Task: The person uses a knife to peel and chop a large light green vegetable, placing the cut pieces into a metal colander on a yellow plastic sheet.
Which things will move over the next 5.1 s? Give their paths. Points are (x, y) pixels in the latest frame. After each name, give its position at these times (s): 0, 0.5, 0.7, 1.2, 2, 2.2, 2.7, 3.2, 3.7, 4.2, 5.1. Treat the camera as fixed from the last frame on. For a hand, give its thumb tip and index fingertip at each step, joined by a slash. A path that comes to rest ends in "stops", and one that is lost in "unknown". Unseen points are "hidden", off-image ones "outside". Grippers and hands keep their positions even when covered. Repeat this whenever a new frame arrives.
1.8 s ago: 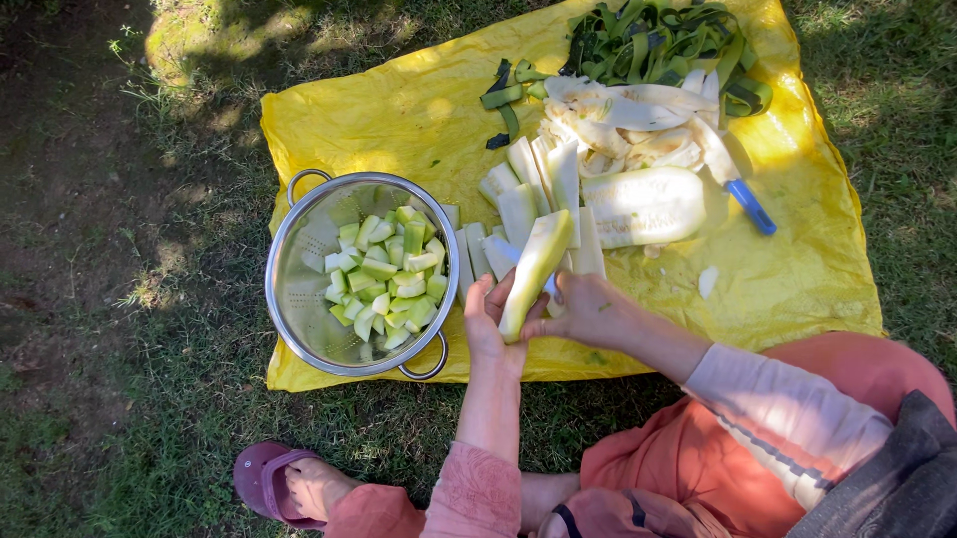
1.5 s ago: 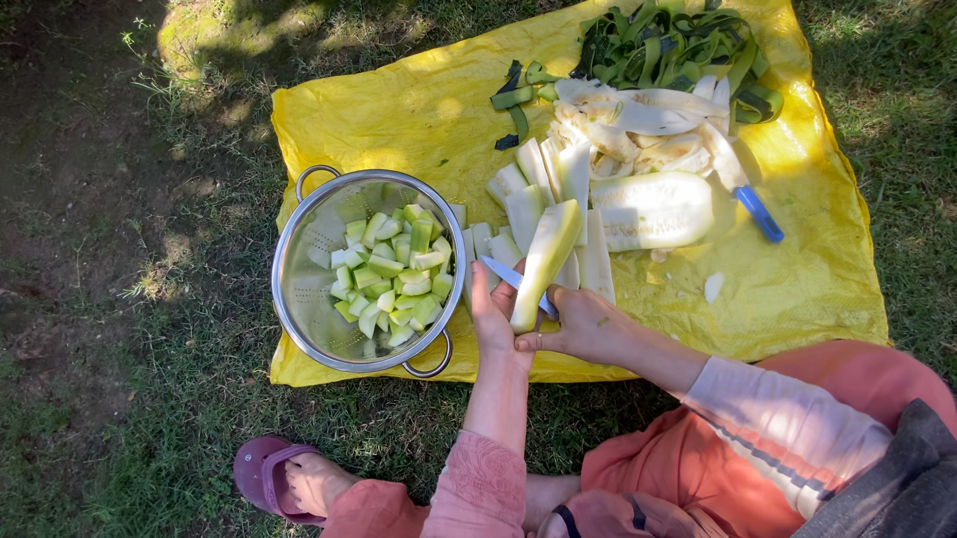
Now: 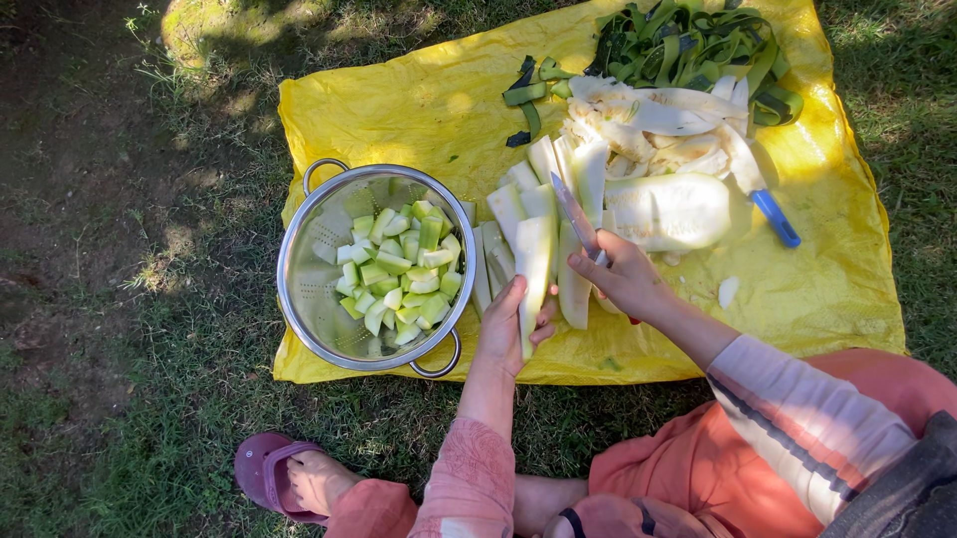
red-handled knife: (586, 235) (580, 243) (572, 251) (570, 263) (556, 309) (555, 313) (549, 305) (584, 238) (585, 237) (578, 234) (711, 155)
narrow peeled squash wedge: (534, 279) (536, 307) (541, 311) (542, 304) (541, 295) (540, 299) (528, 281) (545, 271) (527, 272) (539, 246) (540, 241)
left hand: (518, 276)/(539, 275) (516, 297)/(546, 310) (527, 303)/(549, 325) (529, 299)/(547, 319) (498, 275)/(559, 277) (516, 263)/(557, 260) (493, 247)/(530, 237) (529, 247)/(527, 232) (522, 261)/(511, 238) (544, 260)/(535, 225) (661, 258)/(676, 257)
right hand: (574, 256)/(586, 267) (560, 310)/(597, 264) (556, 322)/(589, 272) (545, 320)/(588, 288) (537, 337)/(549, 316) (542, 334)/(544, 323) (552, 299)/(580, 323) (574, 278)/(589, 266) (566, 271)/(580, 242) (574, 263)/(574, 250) (693, 182)/(717, 172)

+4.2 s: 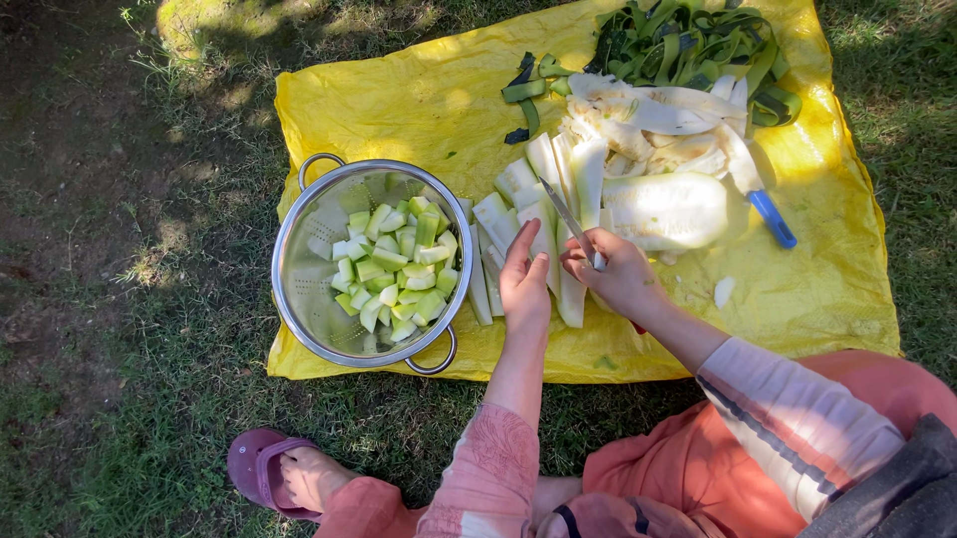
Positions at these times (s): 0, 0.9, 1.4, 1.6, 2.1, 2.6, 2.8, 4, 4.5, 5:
red-handled knife: (577, 235) (711, 158) (710, 183) (711, 204) (690, 161) (605, 221) (593, 225) (526, 254) (544, 254) (605, 206)
large peeled squash piece: (664, 211) (664, 211) (671, 223) (680, 219) (608, 257) (561, 276) (556, 277) (547, 243) (551, 222) (559, 249)
left hand: (542, 261)/(534, 225) (659, 260)/(675, 258) (657, 245)/(661, 241) (668, 241)/(648, 229) (573, 269)/(569, 239) (514, 288)/(537, 267) (507, 287)/(532, 272) (503, 271)/(528, 248) (521, 258)/(524, 238) (515, 264)/(547, 244)
right hand: (573, 264)/(573, 251) (692, 184)/(717, 174) (688, 210)/(712, 208) (707, 235)/(730, 240) (673, 217)/(675, 177) (598, 297)/(609, 239) (585, 308)/(609, 242) (539, 308)/(569, 306) (556, 279)/(573, 305) (584, 254)/(612, 253)

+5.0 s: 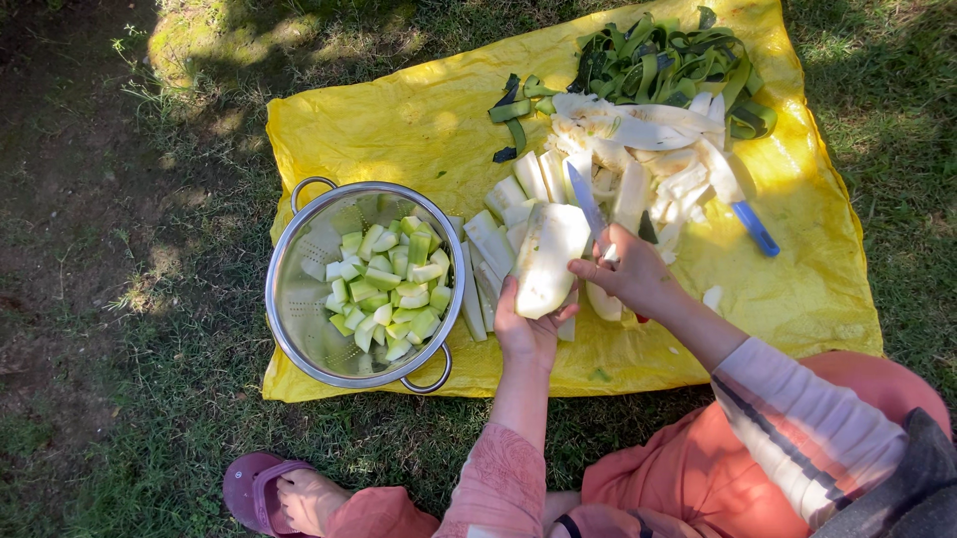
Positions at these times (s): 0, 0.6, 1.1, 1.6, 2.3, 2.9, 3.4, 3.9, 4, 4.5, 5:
red-handled knife: (592, 217) (587, 221) (584, 234) (581, 258) (577, 266) (566, 280) (556, 298) (531, 248) (534, 253) (608, 347) (597, 262)
large peeled squash piece: (549, 260) (553, 274) (549, 280) (543, 281) (543, 280) (541, 264) (543, 255) (546, 244) (546, 246) (528, 243) (530, 243)
left hand: (507, 275)/(538, 255) (514, 286)/(543, 279) (514, 295)/(536, 292) (511, 297)/(534, 293) (509, 302)/(540, 286) (509, 295)/(537, 277) (509, 286)/(540, 266) (518, 253)/(548, 239) (516, 255)/(540, 240) (514, 244)/(526, 232) (512, 252)/(525, 230)
right hand: (574, 264)/(601, 263) (573, 296)/(603, 246) (562, 304)/(614, 261) (554, 298)/(607, 277) (551, 324)/(597, 284) (537, 321)/(579, 299) (538, 305)/(564, 271) (544, 308)/(567, 302) (543, 306)/(580, 312) (566, 262)/(581, 309) (598, 239)/(590, 269)

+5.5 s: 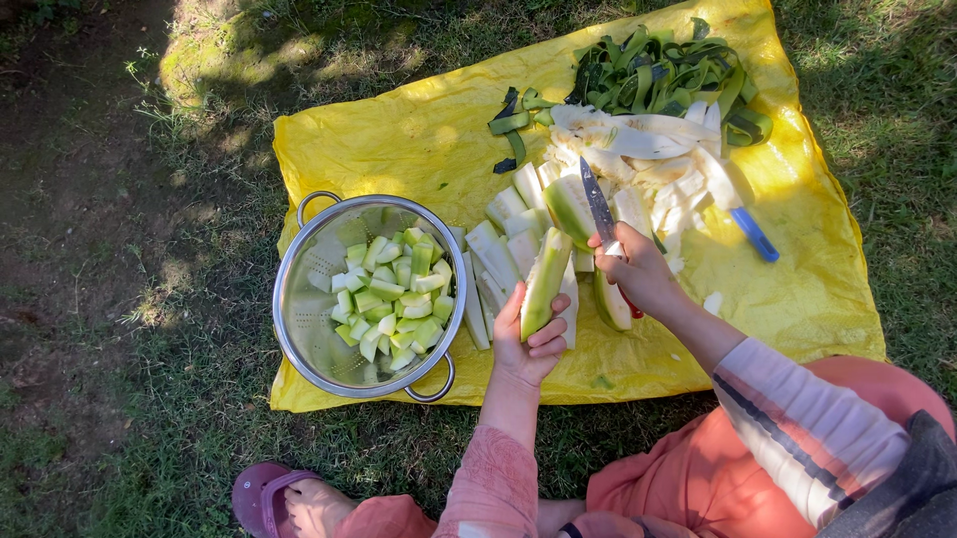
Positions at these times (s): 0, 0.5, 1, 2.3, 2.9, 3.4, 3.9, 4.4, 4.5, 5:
red-handled knife: (603, 221) (594, 231) (603, 223) (634, 221) (613, 211) (609, 209) (607, 224) (591, 282) (568, 292) (554, 293)
large peeled squash piece: (544, 284) (553, 294) (567, 296) (614, 257) (596, 274) (551, 274) (552, 294) (518, 303) (503, 312) (512, 302)
left hand: (517, 283)/(553, 276) (526, 291)/(563, 287) (544, 290)/(584, 298) (549, 276)/(569, 232) (551, 259)/(574, 256) (560, 305)/(541, 260) (539, 315)/(539, 273) (457, 311)/(517, 273) (451, 313)/(500, 275) (443, 306)/(500, 269)
right hand: (597, 258)/(594, 245) (568, 281)/(590, 249) (585, 256)/(590, 226) (637, 220)/(616, 206) (623, 242)/(589, 220) (624, 218)/(601, 228) (585, 258)/(617, 252) (576, 286)/(577, 291) (565, 303)/(566, 314) (537, 345)/(583, 306)

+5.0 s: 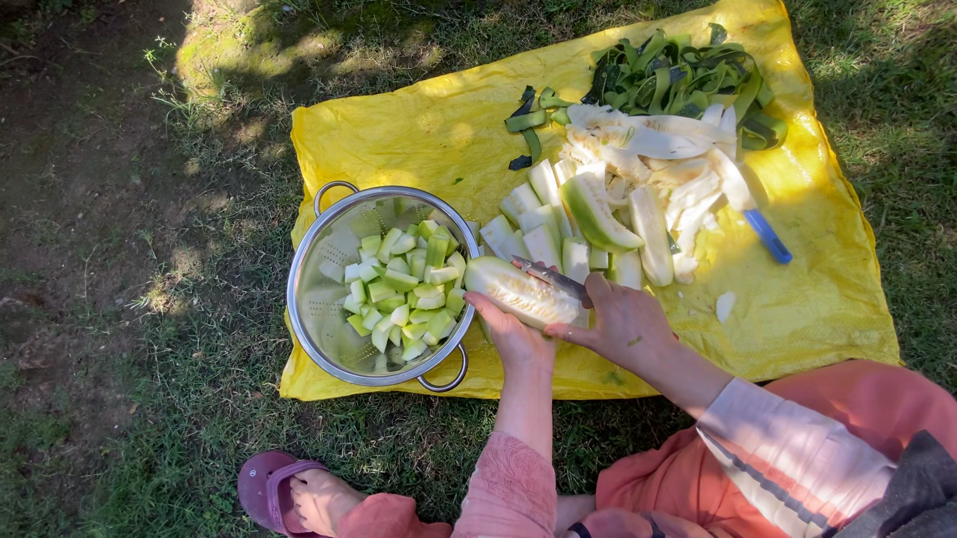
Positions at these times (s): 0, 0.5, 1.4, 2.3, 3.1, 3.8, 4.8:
red-handled knife: (565, 284) (565, 281) (560, 292) (588, 324) (614, 291) (616, 252) (639, 213)
large peeled squash piece: (523, 293) (524, 286) (527, 276) (529, 267) (527, 273) (560, 269) (561, 279)
left hand: (456, 294)/(511, 260) (464, 290)/(507, 254) (469, 277)/(529, 263) (482, 263)/(533, 256) (478, 264)/(529, 245) (479, 276)/(525, 275) (572, 308)/(553, 256)
right hand: (548, 334)/(593, 298) (546, 327)/(592, 296) (551, 311)/(580, 312) (554, 303)/(579, 334) (603, 244)/(614, 290) (583, 262)/(606, 256) (627, 247)/(643, 227)

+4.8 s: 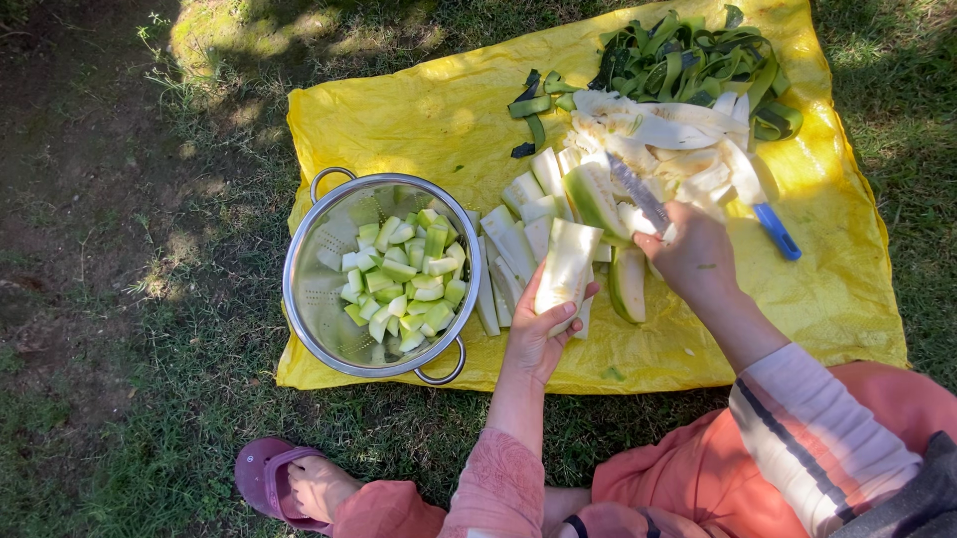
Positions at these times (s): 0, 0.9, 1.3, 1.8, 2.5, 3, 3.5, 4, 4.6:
red-handled knife: (649, 206) (608, 234) (595, 243) (579, 262) (561, 303) (619, 311) (608, 218) (576, 261) (588, 267)
large peeled squash piece: (565, 275) (574, 280) (566, 280) (561, 280) (560, 259) (558, 257) (565, 269) (565, 268) (556, 270)
left hand: (576, 307)/(558, 250) (545, 279)/(569, 256) (539, 281)/(559, 259) (533, 278)/(553, 256) (501, 264)/(543, 244) (506, 255)/(544, 240) (551, 277)/(557, 249) stops
right hand: (635, 242)/(652, 222) (590, 279)/(635, 249) (578, 293)/(616, 249) (560, 316)/(601, 296) (549, 315)/(578, 333) (593, 252)/(600, 293) (610, 239)/(619, 254) (565, 284)/(603, 284) (586, 263)/(611, 296)

